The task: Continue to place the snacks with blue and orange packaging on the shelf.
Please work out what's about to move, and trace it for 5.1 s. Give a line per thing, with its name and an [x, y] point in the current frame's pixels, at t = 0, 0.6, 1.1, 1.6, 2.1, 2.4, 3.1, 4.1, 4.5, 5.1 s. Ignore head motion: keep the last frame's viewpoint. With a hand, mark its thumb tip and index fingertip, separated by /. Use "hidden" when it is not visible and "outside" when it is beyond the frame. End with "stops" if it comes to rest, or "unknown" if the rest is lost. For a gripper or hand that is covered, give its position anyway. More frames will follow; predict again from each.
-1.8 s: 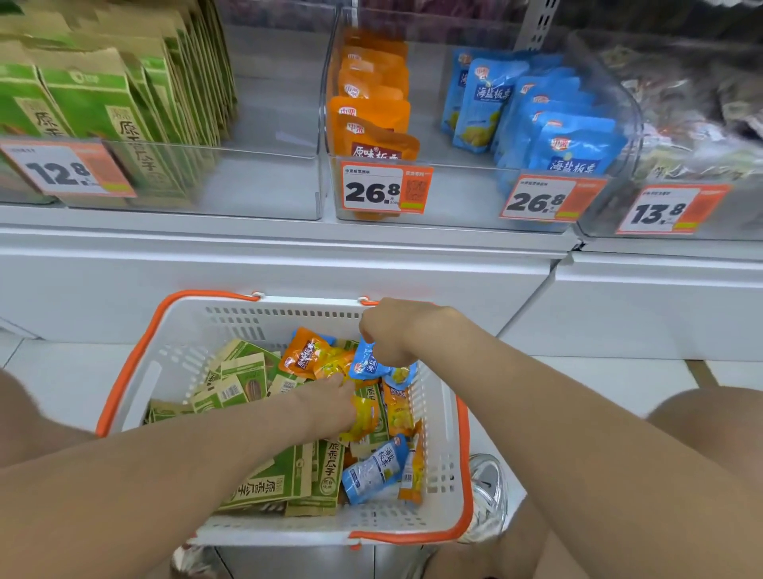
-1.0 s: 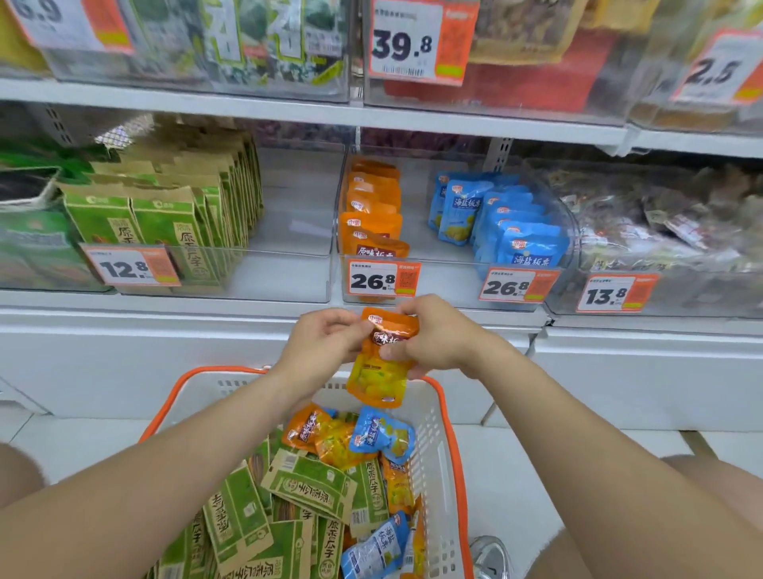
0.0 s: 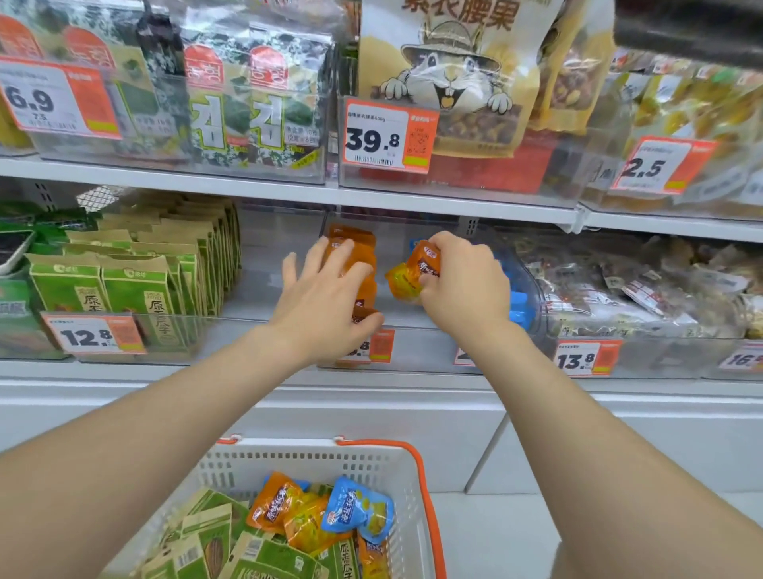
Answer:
orange chestnut snack pouch: [412, 271] [384, 267] [389, 266] [388, 261] [391, 267] [386, 260] stops
left hand: [384, 313]/[370, 276] [390, 315]/[347, 281] [385, 314]/[348, 281] [386, 314]/[350, 280] [386, 313]/[351, 280] [386, 313]/[352, 279] [386, 313]/[353, 279] [387, 312]/[354, 271] [383, 325]/[357, 284] [353, 477]/[339, 470]
right hand: [431, 276]/[431, 253] [400, 253]/[390, 237] [406, 248]/[403, 239] [405, 246]/[395, 234] [392, 255]/[389, 229] [385, 250]/[377, 242] [354, 232]/[359, 235] [402, 256]/[398, 234] [416, 268]/[411, 254] [386, 452]/[384, 444]

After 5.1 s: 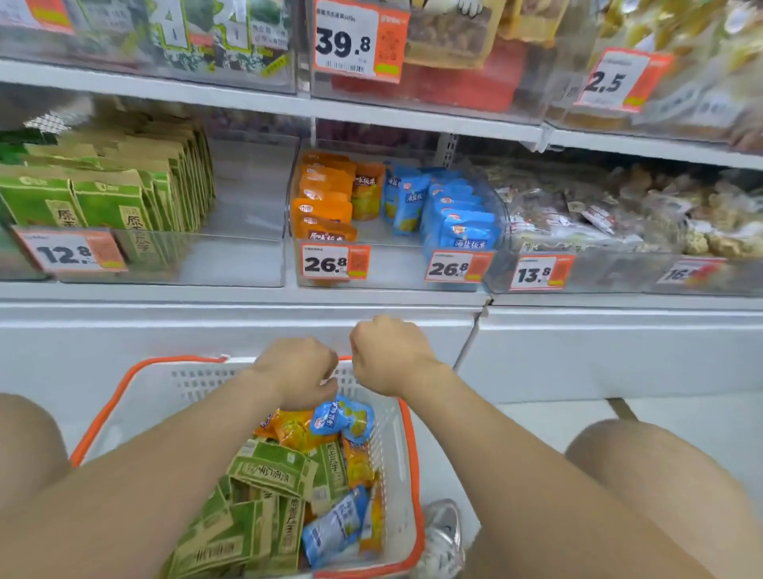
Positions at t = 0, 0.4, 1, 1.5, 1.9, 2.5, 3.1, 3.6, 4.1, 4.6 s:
blue chestnut snack pouch: [342, 419] [342, 419] [346, 416] [362, 390] [375, 326] [418, 184] [422, 196] stops
left hand: [335, 377]/[322, 374] [325, 451]/[331, 443] [332, 421]/[342, 411] [358, 360]/[346, 346] [369, 303]/[373, 288] [422, 204]/[404, 169] [406, 210]/[395, 184] [422, 177]/[397, 171] [396, 170]/[404, 161] [399, 162]/[405, 170]
right hand: [364, 352]/[362, 348] [365, 432]/[364, 427] [369, 417]/[373, 413] [368, 376]/[369, 339] [378, 318]/[378, 298] [469, 208]/[458, 191] [460, 198]/[462, 186] [462, 198]/[461, 190] stops

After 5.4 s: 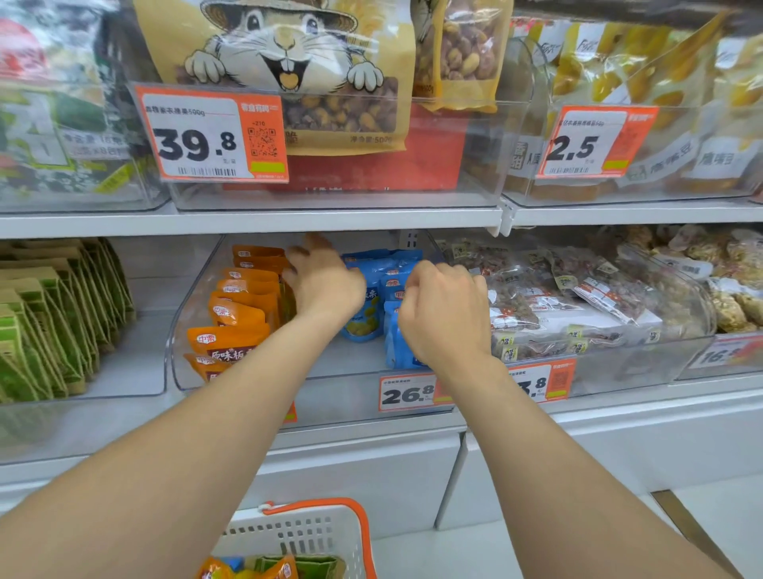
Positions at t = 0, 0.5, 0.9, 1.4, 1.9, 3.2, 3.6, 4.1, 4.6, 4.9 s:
orange chestnut snack pouch: outside outside outside outside outside outside [289, 498] [303, 332] [302, 299] [307, 296]
left hand: [340, 269]/[320, 249] [371, 304]/[371, 308] [349, 304]/[337, 283] [268, 475]/[262, 474] outside outside [301, 521]/[294, 473] [223, 374]/[221, 325] [247, 338]/[222, 342] [244, 340]/[220, 338]
right hand: [422, 290]/[418, 295] [430, 318]/[410, 294] [407, 311]/[396, 292] [314, 516]/[314, 519] outside [349, 576]/[349, 539] [312, 472]/[296, 450] [335, 316]/[335, 305] [322, 294]/[323, 271] [328, 289]/[323, 258]

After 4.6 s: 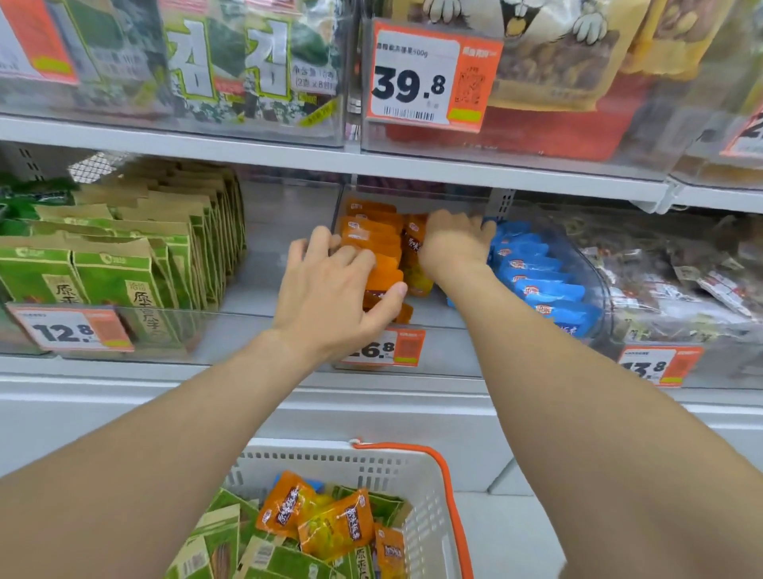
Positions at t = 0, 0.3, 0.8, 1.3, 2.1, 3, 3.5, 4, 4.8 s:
orange chestnut snack pouch: [337, 526] [337, 526] [337, 526] [337, 526] [337, 526] [347, 522] [348, 515] [422, 428] [449, 249]
left hand: [396, 282]/[361, 284] [393, 283]/[359, 280] [393, 283]/[361, 281] [391, 285]/[363, 281] [376, 448]/[359, 435] [323, 562]/[353, 531] [331, 536]/[346, 541] [415, 462]/[400, 459] [410, 316]/[392, 260]
right hand: [437, 254]/[438, 232] [441, 250]/[434, 221] [423, 241]/[427, 226] [424, 234]/[426, 219] [435, 347]/[420, 357] [386, 490]/[377, 489] [384, 469]/[370, 461] [429, 415]/[422, 384] [475, 237]/[468, 214]

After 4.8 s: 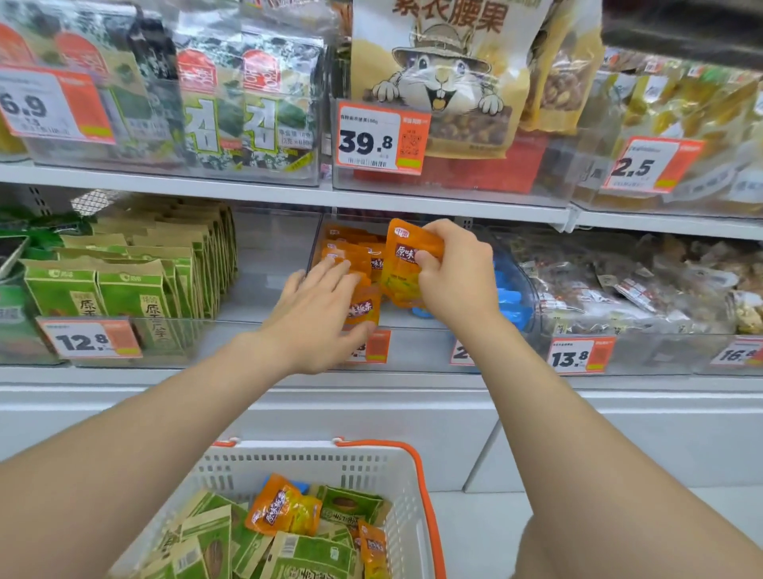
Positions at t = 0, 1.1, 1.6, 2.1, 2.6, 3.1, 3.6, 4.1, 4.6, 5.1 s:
orange chestnut snack pouch: [409, 264] [383, 269] [386, 271] stops
orange chestnut snack pouch: [284, 509] [284, 509] [284, 509] [284, 509] [284, 509] [284, 509] [295, 506] [302, 502] [344, 474] [351, 426]
left hand: [375, 317]/[361, 274] [336, 292]/[353, 288] [345, 305]/[342, 297] [343, 306]/[333, 297] [329, 325]/[327, 320] [270, 499]/[277, 497] [265, 507]/[279, 514] [283, 492]/[295, 502] [341, 425]/[332, 413] [334, 372]/[342, 390]
right hand: [424, 253]/[418, 236] [388, 271]/[383, 251] [390, 268]/[392, 277] [363, 304]/[360, 323] [380, 298]/[374, 314] [352, 496]/[354, 510] [334, 471]/[333, 475] [339, 461]/[334, 467] [367, 449]/[365, 450] [357, 394]/[361, 397]

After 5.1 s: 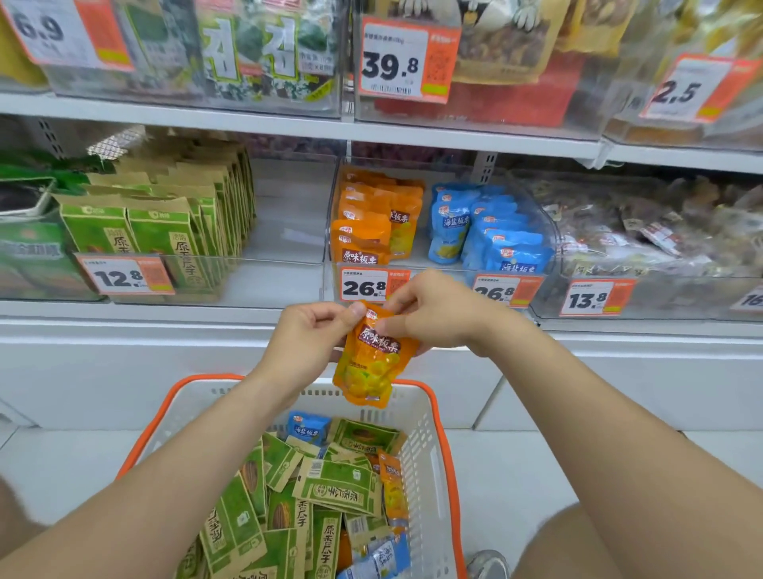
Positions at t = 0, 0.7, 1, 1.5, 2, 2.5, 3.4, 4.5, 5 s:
orange chestnut snack pouch: [374, 355] [419, 223] [412, 235] [400, 233] stops
blue chestnut snack pouch: [378, 562] [378, 562] [378, 562] [378, 562] [378, 562] [378, 562] [393, 557] [386, 406] [415, 347]
left hand: [358, 305]/[365, 323] [389, 253]/[368, 209] [398, 248]/[366, 212] [395, 254]/[366, 220] [385, 254]/[365, 224] [377, 435]/[370, 433] outside/[391, 577] [381, 391]/[391, 383] [408, 356]/[413, 349]
right hand: [380, 325]/[384, 329] [442, 198]/[435, 190] [427, 217]/[422, 206] [398, 216]/[392, 210] [417, 210]/[418, 215] [419, 392]/[427, 400] [409, 436]/[399, 436] [419, 400]/[392, 375] [438, 314]/[455, 330]

